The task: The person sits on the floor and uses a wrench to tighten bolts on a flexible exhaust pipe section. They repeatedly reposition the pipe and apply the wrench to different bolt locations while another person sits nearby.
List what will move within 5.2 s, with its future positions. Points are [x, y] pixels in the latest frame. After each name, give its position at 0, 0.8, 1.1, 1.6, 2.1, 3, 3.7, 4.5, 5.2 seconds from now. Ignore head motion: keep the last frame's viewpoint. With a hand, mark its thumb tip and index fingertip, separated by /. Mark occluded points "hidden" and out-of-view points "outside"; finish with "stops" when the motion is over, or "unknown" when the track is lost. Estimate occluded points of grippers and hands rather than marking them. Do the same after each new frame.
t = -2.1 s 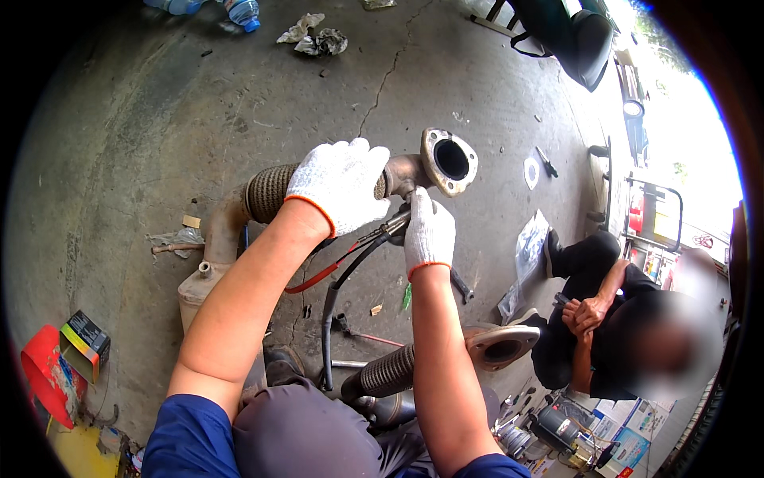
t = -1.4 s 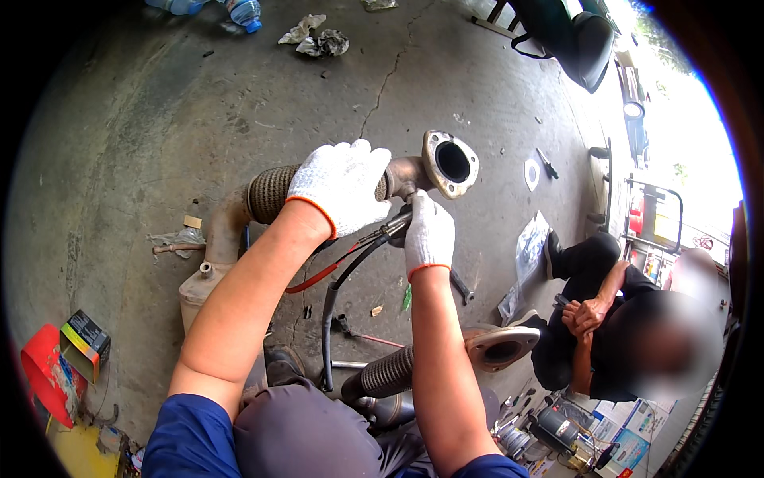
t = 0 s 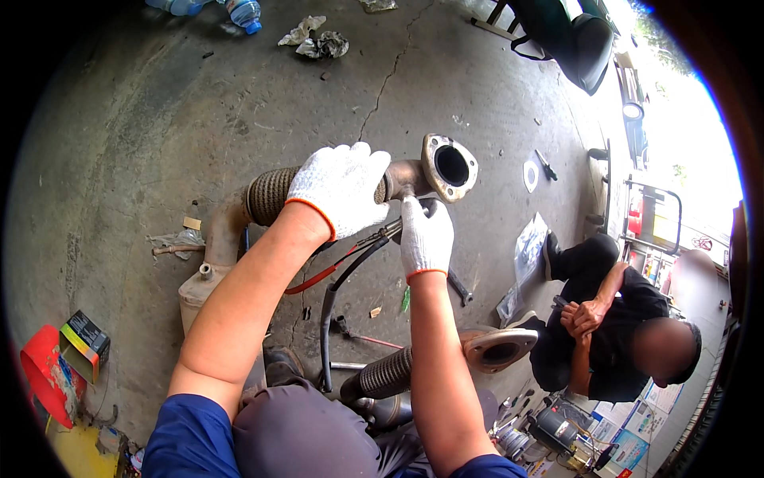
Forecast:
rusty exhaust pipe with flex section and muffler: [265, 197] [266, 197] [266, 197] [268, 193] [280, 192] [282, 186] [275, 196] [292, 201] [260, 187]
shiny exhaust pipe with flex section and steel canister: [384, 375] [384, 375] [384, 375] [413, 373] [406, 382] [387, 373] stops
metal sensor fitting with gray hose and red wire: [380, 235] [382, 235] [381, 233] [394, 230] [394, 230] [358, 215] [364, 210] [388, 213] [354, 215]
left hand: [377, 199]/[375, 162] [377, 202]/[375, 165] [377, 205]/[375, 165] [376, 205]/[374, 160] [369, 197]/[365, 146] [329, 207]/[340, 185] [342, 212]/[349, 191] [392, 212]/[372, 194] [370, 203]/[364, 164]
right hand: [410, 198]/[408, 215] [406, 196]/[410, 221] [407, 197]/[404, 218] [339, 354]/[336, 340] [389, 406]/[377, 395] [453, 289]/[454, 280] [452, 284]/[454, 276] [467, 299]/[471, 297] [536, 338]/[522, 336]

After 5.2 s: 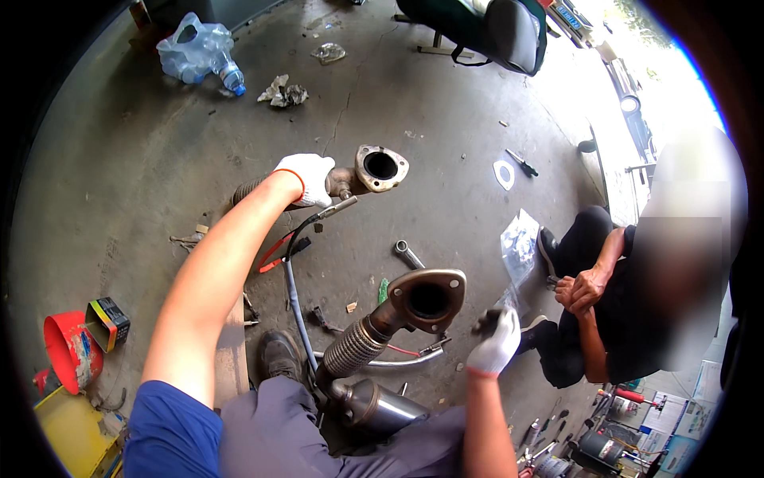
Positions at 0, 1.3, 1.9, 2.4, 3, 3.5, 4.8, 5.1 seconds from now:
metal sensor fitting with gray hose and red wire: [318, 216] [328, 233] [337, 231] [334, 231] [328, 232] [329, 232] [350, 334] [410, 387]
left hand: [326, 204]/[323, 177] [337, 194]/[326, 179] [334, 196]/[323, 181] [338, 195]/[327, 179] [333, 196]/[324, 180] [336, 196]/[327, 179] [332, 193]/[323, 163] [334, 329]/[362, 308]
right hand: [506, 312]/[491, 313] [354, 188]/[354, 213] [363, 191]/[352, 214] [359, 193]/[355, 214] [358, 192]/[351, 212] [360, 190]/[355, 211] [377, 317]/[355, 306] [434, 393]/[400, 377]

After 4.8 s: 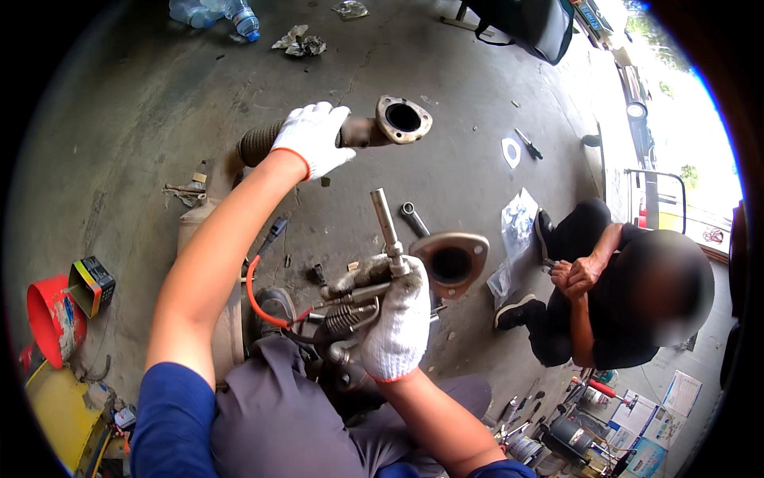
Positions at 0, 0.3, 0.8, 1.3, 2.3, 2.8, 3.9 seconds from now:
metal sensor fitting with gray hose and red wire: [372, 290] [437, 359] [460, 444] outside [411, 304] [412, 304] [402, 300]
left hand: [348, 143]/[341, 112] [367, 283]/[395, 261] [455, 453]/[469, 440] outside outside [424, 365]/[416, 346] [384, 297]/[373, 265]
right hand: [411, 273]/[380, 260] [464, 356]/[423, 340] [470, 436]/[439, 430] outside/[507, 460] [428, 281]/[422, 282] [427, 283]/[421, 280] [417, 284]/[418, 274]

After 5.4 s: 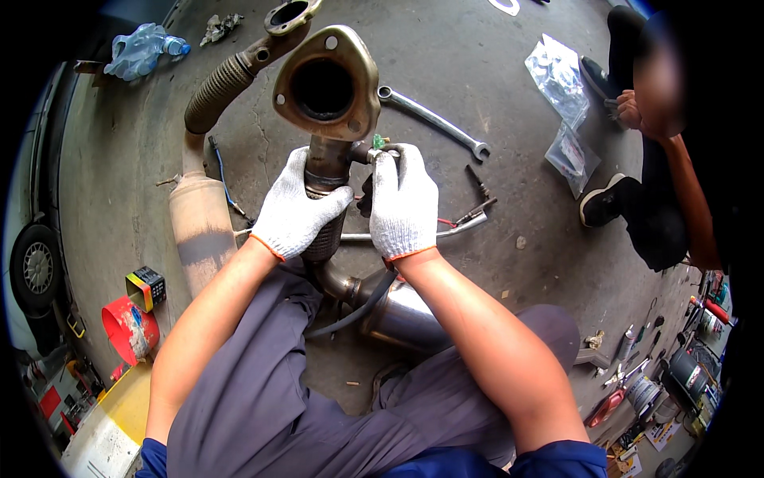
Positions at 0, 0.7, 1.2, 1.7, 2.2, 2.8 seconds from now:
metal sensor fitting with gray hose and red wire: [368, 194] [367, 191] [368, 196] [372, 198] [382, 209] [385, 211]
right hand: [379, 161]/[385, 152] [378, 158]/[383, 157] [371, 161]/[380, 168] [375, 156]/[389, 157] stops

